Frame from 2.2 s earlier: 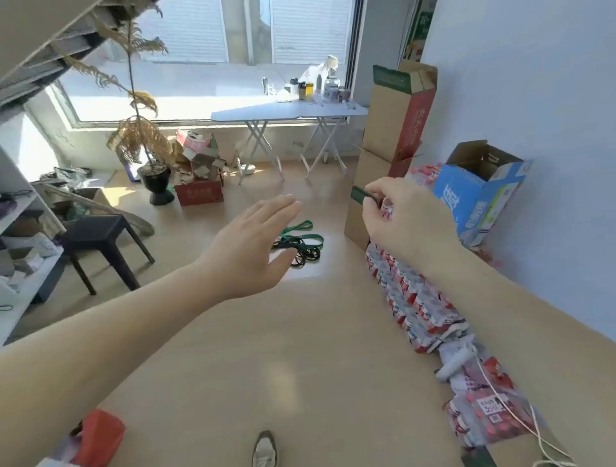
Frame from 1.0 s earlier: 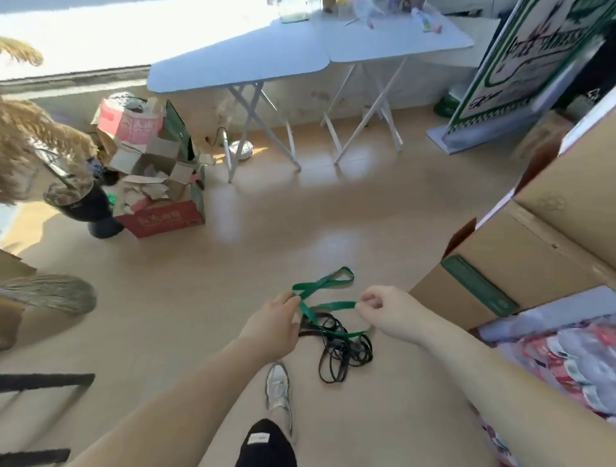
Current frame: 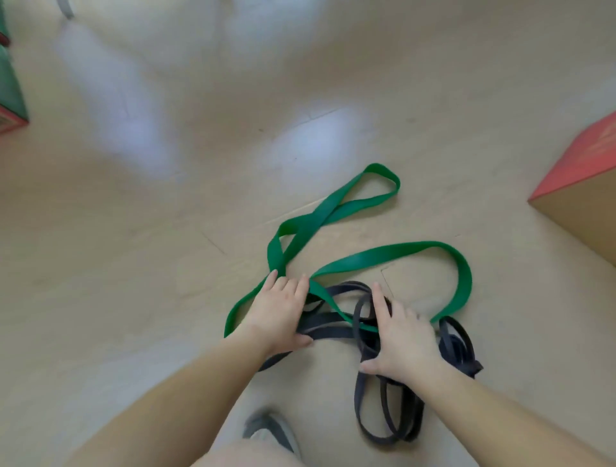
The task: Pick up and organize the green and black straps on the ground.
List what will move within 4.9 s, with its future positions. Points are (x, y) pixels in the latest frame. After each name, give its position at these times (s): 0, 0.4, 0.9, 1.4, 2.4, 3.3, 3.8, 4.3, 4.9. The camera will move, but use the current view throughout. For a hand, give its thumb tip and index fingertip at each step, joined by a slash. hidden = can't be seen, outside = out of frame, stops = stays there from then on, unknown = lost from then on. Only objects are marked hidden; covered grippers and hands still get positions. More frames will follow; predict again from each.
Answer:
green strap: (332, 255) (329, 258) (331, 242) (337, 241) (342, 265) hidden hidden hidden hidden
wide black strap: (327, 325) (321, 312) (326, 282) (331, 279) (356, 311) hidden hidden hidden hidden
thin black strap: (409, 380) (411, 368) (392, 317) (388, 318) (389, 351) hidden hidden hidden hidden
left hand: (312, 340)/(305, 274) (301, 302)/(309, 285) (312, 229)/(289, 222) (323, 260)/(309, 245) (364, 320)/(355, 314) unknown
right hand: (359, 362)/(379, 279) (374, 312)/(367, 271) (417, 275)/(457, 241) (398, 284)/(425, 280) (364, 323)/(371, 279) unknown

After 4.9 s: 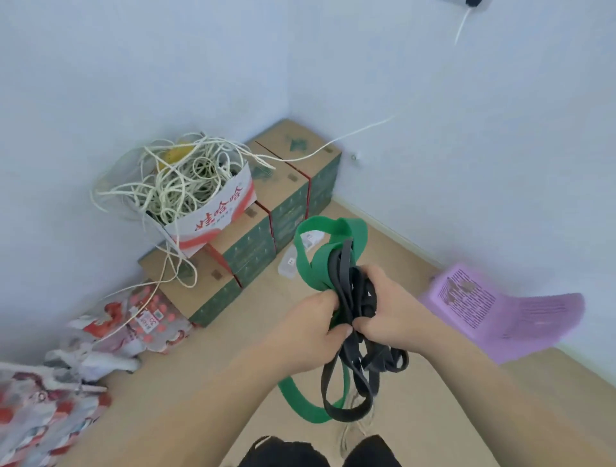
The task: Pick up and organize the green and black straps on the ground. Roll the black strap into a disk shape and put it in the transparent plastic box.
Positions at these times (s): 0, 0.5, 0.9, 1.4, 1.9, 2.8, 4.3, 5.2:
green strap: (318, 268) (317, 153) (302, 129) (314, 167) (318, 255) (322, 292) (322, 297) (343, 282)
wide black strap: (345, 313) (339, 193) (325, 166) (333, 189) (333, 261) (336, 296) (334, 301) (323, 278)
thin black strap: (375, 349) (369, 211) (352, 175) (354, 193) (350, 264) (346, 282) (345, 287) (343, 280)
left hand: (350, 322)/(341, 316) (348, 200)/(339, 200) (330, 170)/(323, 172) (333, 196)/(331, 194) (335, 266)/(333, 266) (329, 304)/(324, 303) (335, 305)/(326, 309) (327, 278)/(323, 277)
right hand: (358, 322)/(350, 276) (350, 196)/(333, 170) (329, 169)/(315, 152) (336, 192)/(322, 181) (337, 265)/(325, 257) (326, 282)/(325, 282) (325, 278)/(319, 277) (325, 276)/(327, 273)

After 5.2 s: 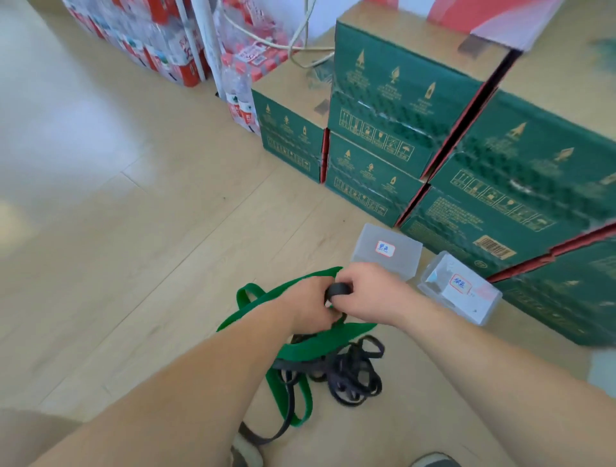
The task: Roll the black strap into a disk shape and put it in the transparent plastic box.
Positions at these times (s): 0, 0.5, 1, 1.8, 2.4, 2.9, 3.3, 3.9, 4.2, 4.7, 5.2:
wide black strap: (332, 294) (439, 166) (422, 208) (367, 183) (376, 213) (373, 178) (391, 169) (369, 218) (384, 195) (385, 196) (377, 191)
left hand: (336, 310)/(339, 301) (402, 225)/(413, 194) (385, 254)/(413, 225) (353, 199)/(384, 160) (365, 243)/(393, 182) (340, 204)/(351, 163) (366, 183)/(379, 170) (402, 182)/(353, 161) (384, 248)/(373, 236) (365, 196)/(386, 181) (377, 249)/(378, 213)
right hand: (337, 299)/(348, 303) (439, 171)/(471, 161) (520, 182)/(513, 133) (357, 208)/(380, 192) (380, 217)/(386, 212) (433, 211)/(462, 188) (406, 209)/(464, 156) (376, 208)/(394, 180) (421, 162)/(446, 136) (406, 224)/(442, 192) (394, 169)/(409, 140)

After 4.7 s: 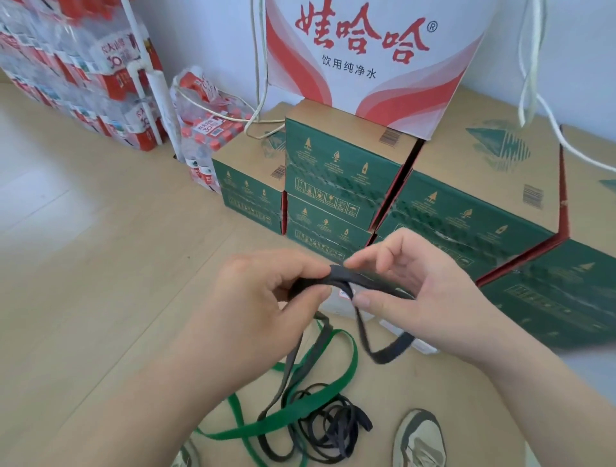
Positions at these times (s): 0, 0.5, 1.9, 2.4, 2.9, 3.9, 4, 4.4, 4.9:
wide black strap: (339, 284) (333, 279) (333, 269) (342, 309) (331, 308) (352, 300) (336, 288) (335, 301) (329, 280)
left hand: (325, 286)/(338, 277) (338, 320)/(336, 292) (335, 279)/(318, 233) (383, 357)/(356, 230) (331, 319)/(317, 275) (340, 320)/(342, 299) (319, 312)/(328, 273) (332, 308)/(343, 273) (306, 292)/(305, 249)
right hand: (357, 300)/(378, 277) (343, 264)/(350, 251) (385, 260)/(393, 244) (361, 299)/(383, 292) (374, 297)/(392, 285) (383, 266)/(380, 257) (392, 260)/(388, 252) (344, 314)/(360, 289) (390, 274)/(396, 264)

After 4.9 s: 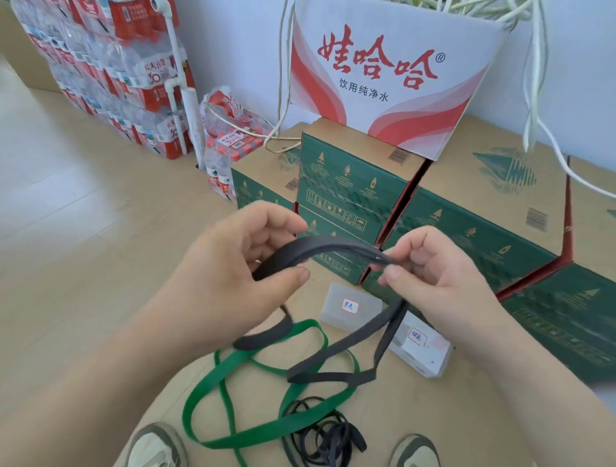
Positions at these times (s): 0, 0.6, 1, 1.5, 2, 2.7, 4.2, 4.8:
wide black strap: (327, 270) (326, 298) (322, 293) (316, 308) (326, 297) (331, 276) (340, 272) (336, 269)
left hand: (305, 277)/(306, 236) (319, 314)/(334, 266) (295, 289)/(310, 258) (326, 308)/(329, 270) (302, 280)/(308, 275) (309, 262)/(317, 241) (312, 257)/(327, 238) (320, 267)/(322, 260)
right hand: (386, 272)/(391, 261) (343, 278)/(350, 265) (362, 287)/(368, 274) (331, 298)/(332, 284) (333, 316)/(345, 296) (342, 275)/(338, 266) (338, 257)/(347, 266) (344, 269)/(341, 274)

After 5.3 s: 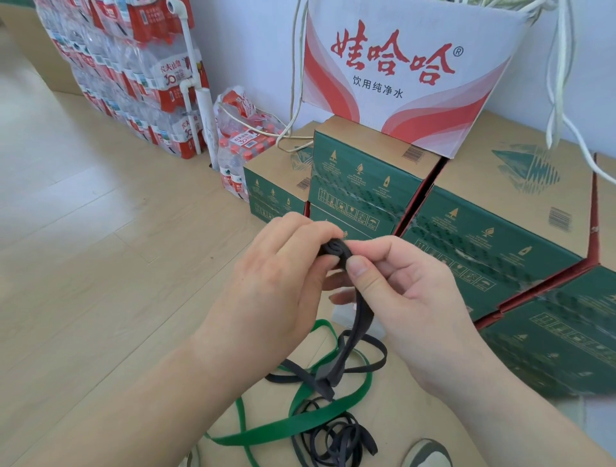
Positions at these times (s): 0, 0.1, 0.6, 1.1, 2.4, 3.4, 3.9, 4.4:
wide black strap: (342, 263) (341, 257) (341, 262) (350, 274) (351, 271) (348, 278) (336, 254) (336, 279)
left hand: (322, 253)/(335, 238) (323, 250)/(330, 239) (335, 259)/(311, 263) (335, 274)/(347, 230) (347, 272)/(348, 238) (339, 292)/(340, 243) (332, 274)/(316, 249) (321, 291)/(337, 271)
right hand: (352, 264)/(341, 257) (356, 261)/(346, 247) (351, 267)/(343, 251) (355, 266)/(339, 249) (354, 267)/(364, 264) (358, 280)/(342, 275) (351, 278)/(348, 250) (347, 292)/(337, 275)

